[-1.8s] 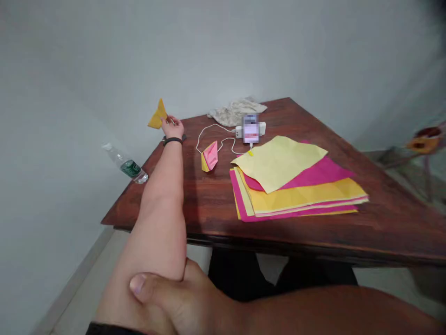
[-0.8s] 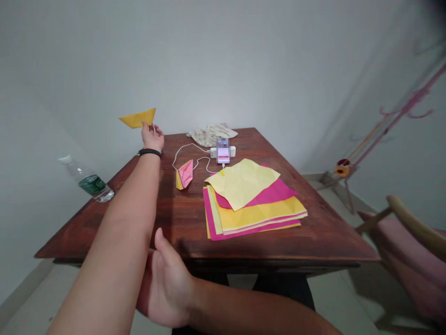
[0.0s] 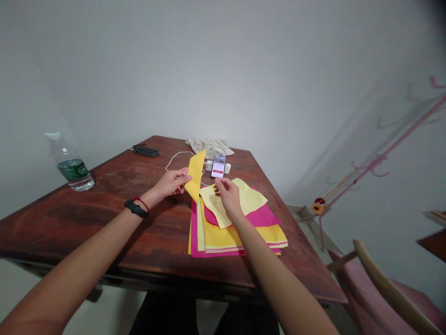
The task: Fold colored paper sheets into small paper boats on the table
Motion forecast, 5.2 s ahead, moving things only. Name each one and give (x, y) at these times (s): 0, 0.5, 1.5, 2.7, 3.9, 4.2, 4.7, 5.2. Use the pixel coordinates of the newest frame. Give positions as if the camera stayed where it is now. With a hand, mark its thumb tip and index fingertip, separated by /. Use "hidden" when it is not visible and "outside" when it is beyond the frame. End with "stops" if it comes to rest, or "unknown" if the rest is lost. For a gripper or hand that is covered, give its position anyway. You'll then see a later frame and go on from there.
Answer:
yellow paper boat: (196, 175) (203, 195) (203, 194) (211, 200) (207, 196) (210, 198) (218, 195) hidden
nested pink and yellow paper boats: (177, 181) (177, 181) (177, 181) (178, 181) (199, 188) (203, 190) (208, 195) (214, 198)
left hand: (193, 178)/(190, 184) (201, 198)/(199, 205) (199, 196)/(199, 203) (180, 187)/(172, 178) (198, 189)/(194, 179) (194, 187)/(197, 181) (200, 195)/(201, 185) (205, 198)/(209, 190)
right hand: (214, 181)/(214, 184) (207, 197)/(212, 194) unknown

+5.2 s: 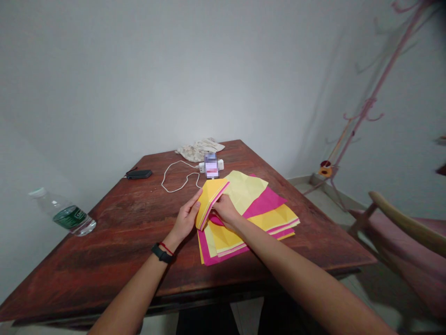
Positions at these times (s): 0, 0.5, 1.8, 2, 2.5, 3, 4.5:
yellow paper boat: hidden hidden (208, 195) (208, 195) (176, 188) (163, 192) (155, 199)
nested pink and yellow paper boats: (210, 200) (209, 198) (201, 190) (202, 189) (171, 183) (159, 191) (147, 206)
pale yellow paper sheet: (243, 190) (243, 190) (243, 190) (243, 190) (243, 190) (243, 190) (218, 186)
left hand: (201, 203)/(205, 193) (201, 203)/(202, 193) (197, 202)/(195, 189) (197, 202)/(195, 189) (169, 191)/(166, 186) (168, 197)/(158, 186) (192, 189)/(199, 183)
right hand: (203, 204)/(203, 199) (205, 203)/(204, 197) (201, 200)/(204, 202) (201, 200)/(203, 203) (198, 203)/(196, 205) (203, 199)/(201, 203) (240, 183)/(237, 180)

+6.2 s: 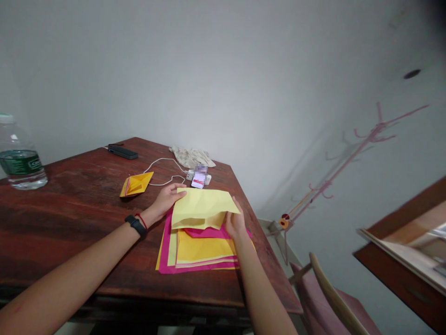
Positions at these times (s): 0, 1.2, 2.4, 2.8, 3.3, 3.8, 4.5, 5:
pale yellow paper sheet: (203, 207) (202, 196) (206, 197) (196, 185) (197, 188) (202, 192) stops
left hand: (189, 194)/(187, 189) (186, 194)/(179, 192) (194, 204)/(198, 197) (187, 199)/(191, 187) (186, 200)/(192, 191) (187, 202)/(194, 196) (192, 203)/(193, 192) (194, 205)/(195, 199)
right hand: (230, 198)/(222, 197) (211, 206)/(210, 203) unknown

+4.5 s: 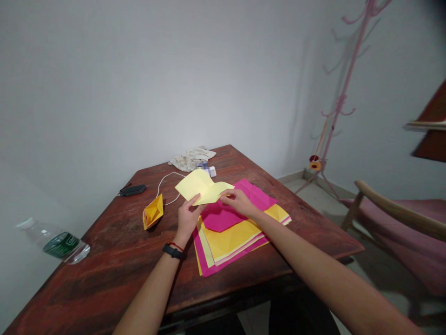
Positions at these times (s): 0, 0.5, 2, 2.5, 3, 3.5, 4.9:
pale yellow paper sheet: (202, 188) (204, 191) (216, 226) (223, 211) (222, 215) (225, 215) (222, 222)
left hand: (203, 205)/(200, 195) (206, 206)/(205, 199) (207, 218)/(208, 199) (212, 200)/(210, 190) (208, 210)/(204, 193) (219, 232)/(222, 219) (213, 223)/(217, 225)
right hand: (219, 199)/(219, 200) (219, 199)/(220, 192) (222, 197)/(220, 206) (236, 200)/(236, 198) (232, 206)/(230, 197) (236, 199)/(234, 198) (230, 215)/(230, 218)

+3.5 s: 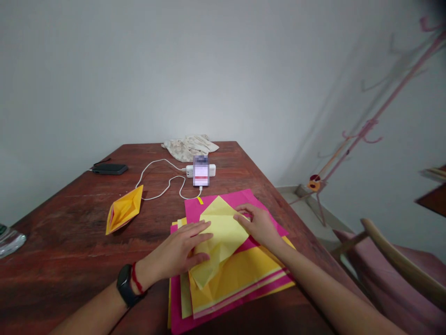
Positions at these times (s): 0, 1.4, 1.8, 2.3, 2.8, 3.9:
pale yellow paper sheet: (219, 234) (214, 246) (213, 244) (213, 236) (214, 235) (220, 217)
left hand: (206, 258)/(214, 240) (201, 247)/(206, 248) (194, 242)/(209, 233) (204, 257)/(215, 256) (207, 260)/(214, 254) (195, 226)/(196, 208)
right hand: (236, 216)/(234, 213) (226, 240)/(225, 243) (228, 235)/(225, 234) (220, 248)/(215, 255) unknown

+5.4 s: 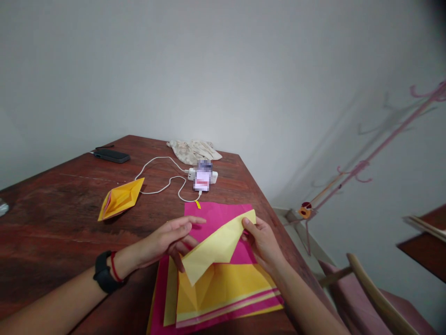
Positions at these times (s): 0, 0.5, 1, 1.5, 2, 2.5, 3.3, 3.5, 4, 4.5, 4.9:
pale yellow paper sheet: (219, 246) (209, 272) (211, 273) (209, 270) (204, 263) (195, 218) (225, 251) (228, 254) (222, 250) (230, 264) (221, 261)
left hand: (196, 229)/(205, 230) (203, 269)/(205, 265) (195, 274)/(206, 270) (195, 280)/(216, 267) (198, 256)/(217, 262) (197, 232)/(186, 223) (208, 281)/(205, 254) (207, 286)/(205, 256) (208, 280)/(202, 253) (204, 277)/(214, 249) (197, 254)/(206, 221)
right hand: (241, 221)/(239, 222) (236, 231)/(236, 244) (236, 239)/(243, 263) (224, 247)/(238, 276) (224, 249)/(221, 244) (227, 253)/(229, 253) (210, 285)/(204, 256) (211, 288)/(202, 270) (214, 272)/(206, 249) unknown

